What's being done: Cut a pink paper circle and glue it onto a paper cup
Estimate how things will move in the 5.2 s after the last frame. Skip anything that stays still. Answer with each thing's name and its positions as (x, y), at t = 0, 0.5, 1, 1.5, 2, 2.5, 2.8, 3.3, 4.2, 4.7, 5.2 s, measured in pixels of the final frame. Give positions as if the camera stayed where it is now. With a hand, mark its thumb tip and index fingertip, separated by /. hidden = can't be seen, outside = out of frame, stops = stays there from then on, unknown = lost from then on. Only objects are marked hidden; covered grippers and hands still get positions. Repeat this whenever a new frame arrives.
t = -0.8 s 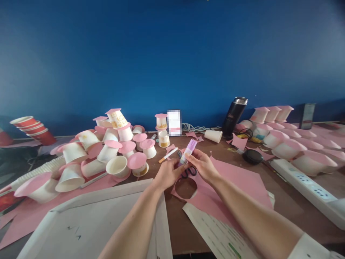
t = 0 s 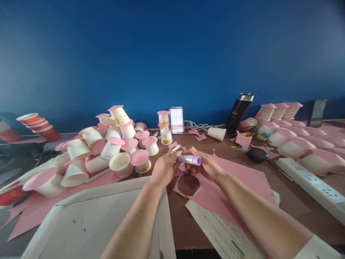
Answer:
purple and white glue stick: (190, 160) (191, 152) (192, 151) (196, 147) (196, 147) (196, 150) (196, 149) (193, 152) (180, 161) stops
purple glue stick cap: (181, 158) (182, 158) (184, 159) (185, 158) (169, 151) (169, 153) (169, 154) (168, 156) hidden hidden hidden
left hand: (179, 161)/(184, 152) (185, 163)/(183, 159) (188, 161)/(185, 164) (187, 162)/(184, 165) (169, 155)/(168, 147) (184, 169)/(179, 160) (183, 170)/(180, 163) (177, 165)/(180, 167) (173, 161)/(173, 167) stops
right hand: (191, 150)/(185, 157) (191, 149)/(191, 156) (196, 144)/(195, 155) (205, 136)/(204, 148) (196, 143)/(196, 150) (196, 146)/(195, 154) (195, 146)/(193, 153) (192, 149)/(190, 155) (176, 165)/(176, 165) stops

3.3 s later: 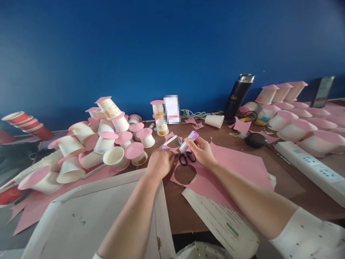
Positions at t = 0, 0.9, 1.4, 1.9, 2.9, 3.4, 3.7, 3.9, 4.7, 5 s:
purple and white glue stick: (189, 141) (176, 151) (174, 153) (175, 152) (183, 145) (174, 153) (174, 152) (181, 145) (187, 142) (187, 141)
pink paper circle: (173, 152) (167, 158) (167, 159) (167, 159) (167, 158) (166, 160) (166, 160) (166, 159) (173, 159) (173, 159)
left hand: (173, 156)/(177, 157) (169, 152)/(170, 158) (170, 153)/(172, 158) (171, 152)/(172, 157) (167, 155)/(166, 159) (169, 153)/(171, 158) (170, 153)/(170, 158) (167, 154)/(166, 160) (164, 149)/(162, 143) (164, 150)/(167, 145)
right hand: (186, 139)/(186, 144) (171, 156)/(172, 156) (170, 158)/(170, 156) (171, 157)/(171, 155) (178, 149)/(180, 153) (171, 159)/(171, 155) (170, 158)/(173, 156) (177, 149)/(179, 152) (184, 140)/(185, 146) (185, 140)/(185, 146)

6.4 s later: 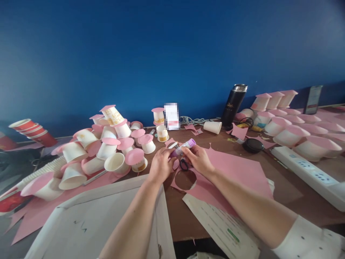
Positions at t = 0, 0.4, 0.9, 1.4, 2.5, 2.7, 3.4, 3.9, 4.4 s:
purple and white glue stick: (184, 147) (176, 146) (171, 148) hidden hidden hidden (167, 144) stops
purple glue stick cap: (174, 153) (167, 151) (166, 154) hidden hidden hidden hidden hidden hidden
pink paper circle: (175, 165) (172, 164) (170, 165) (175, 144) (175, 146) stops
left hand: (174, 157)/(176, 151) (166, 154)/(166, 149) (163, 151)/(161, 144) (164, 143)/(171, 147) (175, 151)/(175, 154) (174, 151)/(175, 154) (175, 151)/(174, 156) stops
right hand: (183, 147)/(183, 152) (179, 166)/(176, 161) (178, 161)/(177, 160) (187, 147)/(184, 145) (182, 147)/(184, 152) (181, 149)/(183, 152) (180, 149)/(182, 152) stops

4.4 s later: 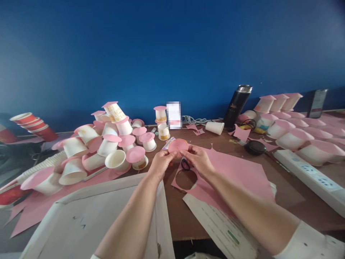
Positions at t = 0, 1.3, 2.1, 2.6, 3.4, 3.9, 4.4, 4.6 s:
purple and white glue stick: (169, 143) (169, 143) (169, 143) (169, 143) (169, 143) (194, 141) (196, 142) (199, 141)
purple glue stick cap: hidden hidden hidden hidden (166, 148) (183, 147) (187, 148) (189, 146)
pink paper circle: (178, 147) (180, 147) (181, 147) (168, 141) (181, 148) stops
left hand: (177, 151)/(175, 157) (184, 155)/(181, 149) (185, 155)/(180, 151) (170, 149)/(167, 150) (167, 150)/(165, 151) (184, 145)/(183, 139) (169, 128)/(160, 118) (172, 123)/(166, 110)
right hand: (181, 150)/(184, 153) (182, 149)/(182, 153) (180, 150)/(181, 155) (186, 145)/(186, 146) (188, 147)/(186, 148) (193, 139)/(192, 147) (196, 139)/(194, 146) (199, 138)/(198, 146)

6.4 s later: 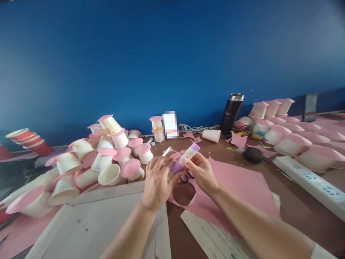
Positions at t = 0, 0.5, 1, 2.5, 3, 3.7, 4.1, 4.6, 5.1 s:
purple and white glue stick: (187, 157) (188, 155) (193, 148) (186, 155) (186, 156) (185, 157) (188, 154) stops
purple glue stick cap: (176, 168) (178, 164) (154, 154) (152, 168) stops
left hand: (180, 173)/(177, 162) (181, 167)/(179, 160) (156, 159)/(152, 153) (180, 177)/(171, 166) (179, 178)/(171, 164) (179, 179)/(172, 165) (180, 179)/(173, 163) (180, 179)/(172, 163) (180, 179)/(173, 168)
right hand: (184, 158)/(182, 153) (185, 154)/(183, 154) (191, 147)/(191, 149) (181, 159)/(180, 156) (180, 161)/(179, 155) (178, 164)/(178, 161) (181, 160)/(182, 151) (179, 161)/(178, 150) (181, 158)/(181, 150)

